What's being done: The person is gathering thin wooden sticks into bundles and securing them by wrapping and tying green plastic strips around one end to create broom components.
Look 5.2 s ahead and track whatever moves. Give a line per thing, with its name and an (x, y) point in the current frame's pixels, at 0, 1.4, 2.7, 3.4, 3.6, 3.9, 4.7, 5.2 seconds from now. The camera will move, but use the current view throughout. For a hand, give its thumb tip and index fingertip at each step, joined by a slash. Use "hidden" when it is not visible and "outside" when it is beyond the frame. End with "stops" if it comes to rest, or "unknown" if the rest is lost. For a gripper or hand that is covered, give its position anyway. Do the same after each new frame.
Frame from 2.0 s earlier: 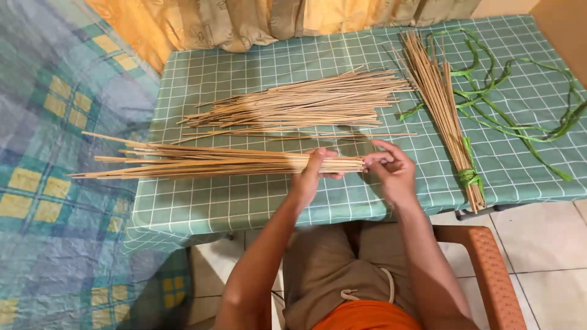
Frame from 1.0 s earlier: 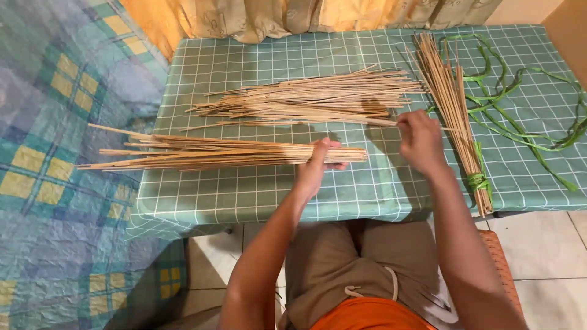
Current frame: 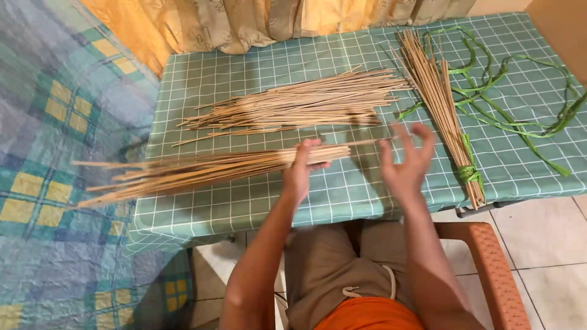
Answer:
bundle of thin wooden sticks: (225, 168) (220, 176) (218, 171) (219, 163) (215, 165) (215, 167) (258, 158) (240, 152)
green plastic strip: hidden hidden hidden (490, 88) (485, 83) outside (369, 114) (357, 135)
left hand: (305, 144)/(319, 142) (314, 146)/(325, 146) (314, 147)/(322, 137) (313, 147)/(324, 143) (310, 146)/(320, 142) (314, 147)/(323, 142) (325, 129)/(348, 131) (339, 120)/(358, 118)
right hand: (384, 142)/(394, 124) (368, 157)/(397, 128) (436, 94)/(436, 87) (480, 75)/(483, 78) (510, 50)/(513, 49) outside (370, 148)/(366, 144) (361, 160)/(359, 148)

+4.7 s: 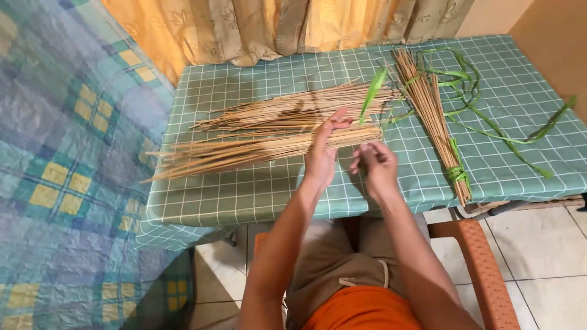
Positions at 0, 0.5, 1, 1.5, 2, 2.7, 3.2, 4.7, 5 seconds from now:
bundle of thin wooden sticks: (266, 148) (250, 143) (249, 135) (230, 138) (246, 142) (222, 144) (218, 146) (226, 142) (224, 153)
green plastic strip: (365, 115) (353, 131) (359, 134) (341, 135) (344, 133) (347, 142) (354, 152) (344, 145) (347, 143)
left hand: (325, 124)/(345, 126) (338, 116)/(355, 116) (341, 127)/(352, 127) (319, 109)/(330, 110) (323, 119)/(336, 123) (321, 124)/(332, 130) (334, 142)/(343, 148) (321, 132)/(333, 137) (319, 134)/(327, 135)
right hand: (366, 145)/(362, 142) (357, 155)/(355, 145) (375, 127)/(370, 116) (348, 160)/(350, 156) (361, 142)/(349, 134) (360, 177)/(349, 173) (386, 113)/(377, 111) (363, 128)/(367, 119) (347, 154)/(336, 145)

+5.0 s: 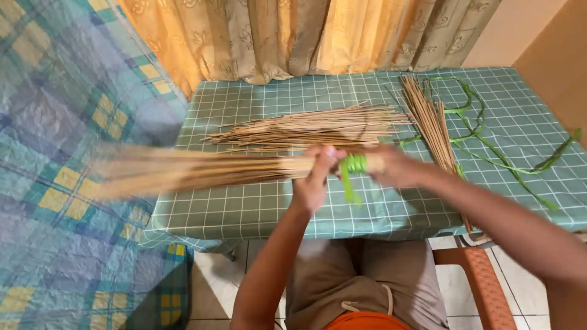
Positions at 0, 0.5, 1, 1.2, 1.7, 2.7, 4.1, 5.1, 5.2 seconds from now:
bundle of thin wooden sticks: (234, 169) (236, 161) (201, 189) (205, 183) (219, 167) (258, 165) (249, 174) (235, 176) (235, 176)
green plastic strip: (354, 165) (361, 179) (351, 162) (359, 166) (355, 169) (376, 200) (354, 183) (347, 189) (348, 189)
left hand: (327, 154)/(335, 156) (339, 165)/(346, 169) (330, 150)/(338, 153) (339, 158)/(344, 159) (330, 154)/(339, 158) (355, 181)/(363, 189) (332, 169)/(337, 170) (337, 184)/(340, 178) (340, 185)/(344, 178)
right hand: (353, 175)/(342, 166) (372, 149)/(370, 144) (347, 206)/(344, 202) (379, 162)/(375, 154) (361, 224)/(337, 203) (394, 183)/(390, 179) (389, 160)/(389, 158) (357, 186)/(355, 183) (355, 186)/(353, 183)

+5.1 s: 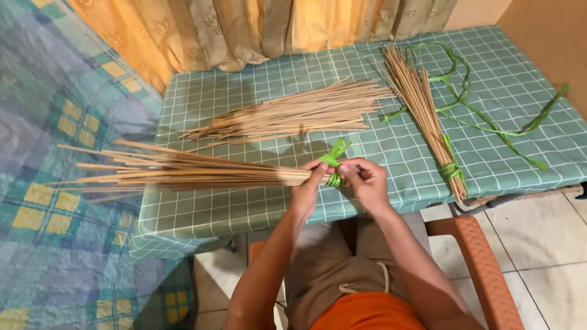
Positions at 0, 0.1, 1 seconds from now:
bundle of thin wooden sticks: (216, 171) (216, 171) (213, 155)
right hand: (343, 168)/(340, 164) (341, 168)/(338, 165) (336, 179)/(333, 168)

